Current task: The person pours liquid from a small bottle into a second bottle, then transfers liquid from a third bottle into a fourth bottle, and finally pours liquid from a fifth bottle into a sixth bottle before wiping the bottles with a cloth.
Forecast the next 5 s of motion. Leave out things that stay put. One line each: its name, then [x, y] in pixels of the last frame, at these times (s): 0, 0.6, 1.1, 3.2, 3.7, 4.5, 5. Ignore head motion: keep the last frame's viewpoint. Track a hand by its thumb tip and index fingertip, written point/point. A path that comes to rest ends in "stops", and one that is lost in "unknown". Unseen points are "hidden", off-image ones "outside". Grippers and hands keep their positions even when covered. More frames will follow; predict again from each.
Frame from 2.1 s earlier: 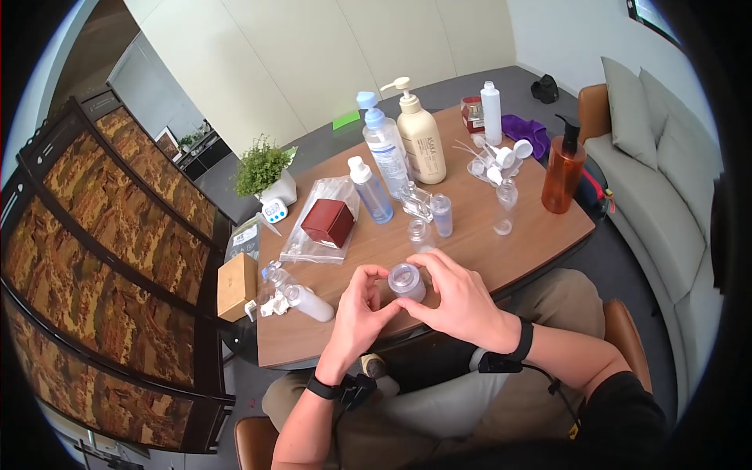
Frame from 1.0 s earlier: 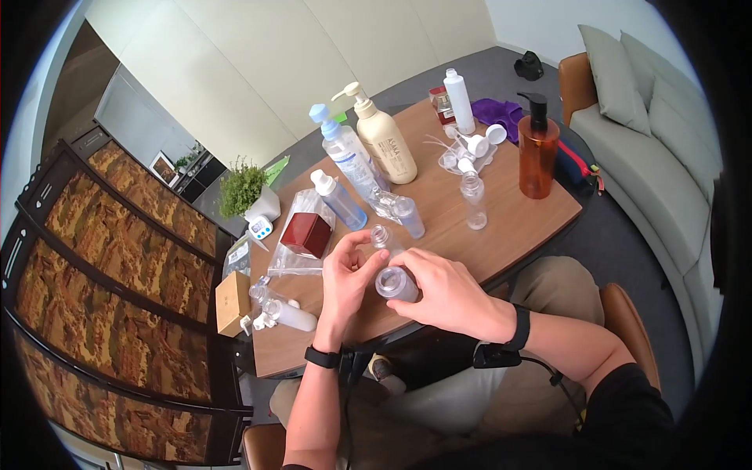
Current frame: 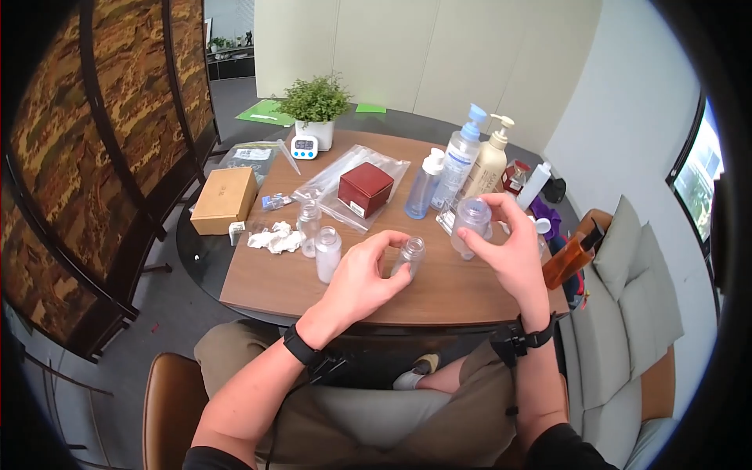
wide translucent lilac bottle: [471, 226] [459, 235] [456, 243] stops
left hand: [407, 268]/[403, 242] [419, 277]/[403, 245] stops
right hand: [462, 234]/[476, 205] [449, 244]/[463, 216] [447, 261]/[455, 223] [454, 260]/[445, 222] stops

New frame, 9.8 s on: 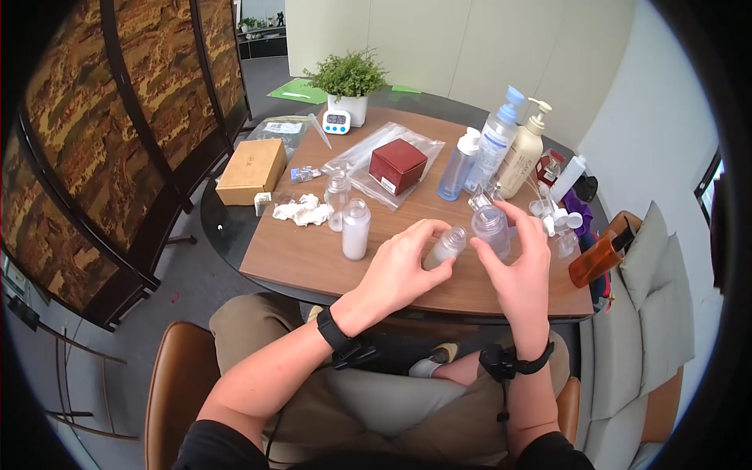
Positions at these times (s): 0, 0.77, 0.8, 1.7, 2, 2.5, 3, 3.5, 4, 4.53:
wide translucent lilac bottle: [491, 231] [475, 251] stops
small clear bottle: [447, 247] [446, 249] [446, 250] [457, 248] [455, 250] [461, 256] [488, 258] [472, 269] [468, 270] [491, 262]
tall clear bottle: [337, 196] [337, 196] [337, 196] [337, 196] [337, 196] [337, 196] [337, 196] [337, 196] [330, 188] [354, 182]
left hand: [451, 264]/[444, 230] [447, 263]/[442, 233] [447, 262]/[442, 233] [448, 262]/[432, 235] [442, 263]/[433, 237] [448, 269]/[439, 240] [411, 227]/[403, 197] [322, 188]/[324, 152] [324, 197]/[327, 180] [328, 177]/[311, 143]
right hand: [479, 245]/[498, 205] [473, 263]/[491, 238] [474, 264]/[493, 238] [485, 261]/[490, 261] [473, 266]/[483, 255] [465, 270]/[478, 255] [479, 268]/[492, 252] [468, 280]/[476, 263] [460, 287]/[474, 263] [482, 274]/[495, 258]

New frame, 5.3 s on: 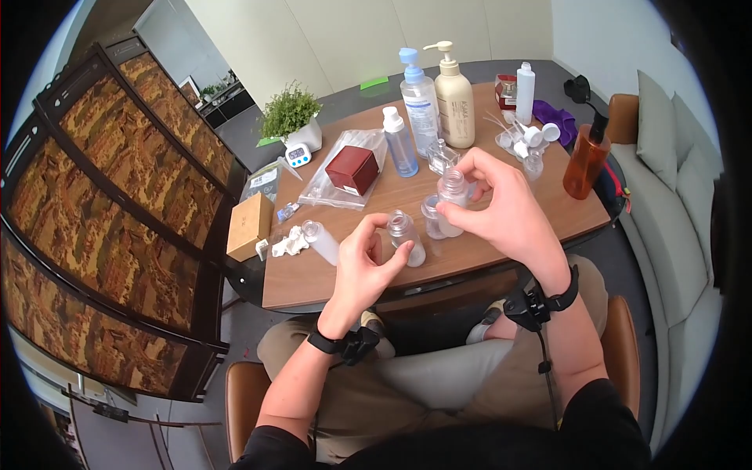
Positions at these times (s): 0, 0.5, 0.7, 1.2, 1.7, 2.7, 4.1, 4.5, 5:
small clear bottle: [451, 200] [443, 198] [437, 199] [430, 204] [429, 205] [426, 203] [425, 204] [425, 203] hidden
right hand: [442, 207]/[456, 183] [434, 215]/[437, 181] [432, 218]/[429, 185] [430, 221]/[416, 190] [432, 220]/[411, 188] [436, 217]/[408, 187] stops

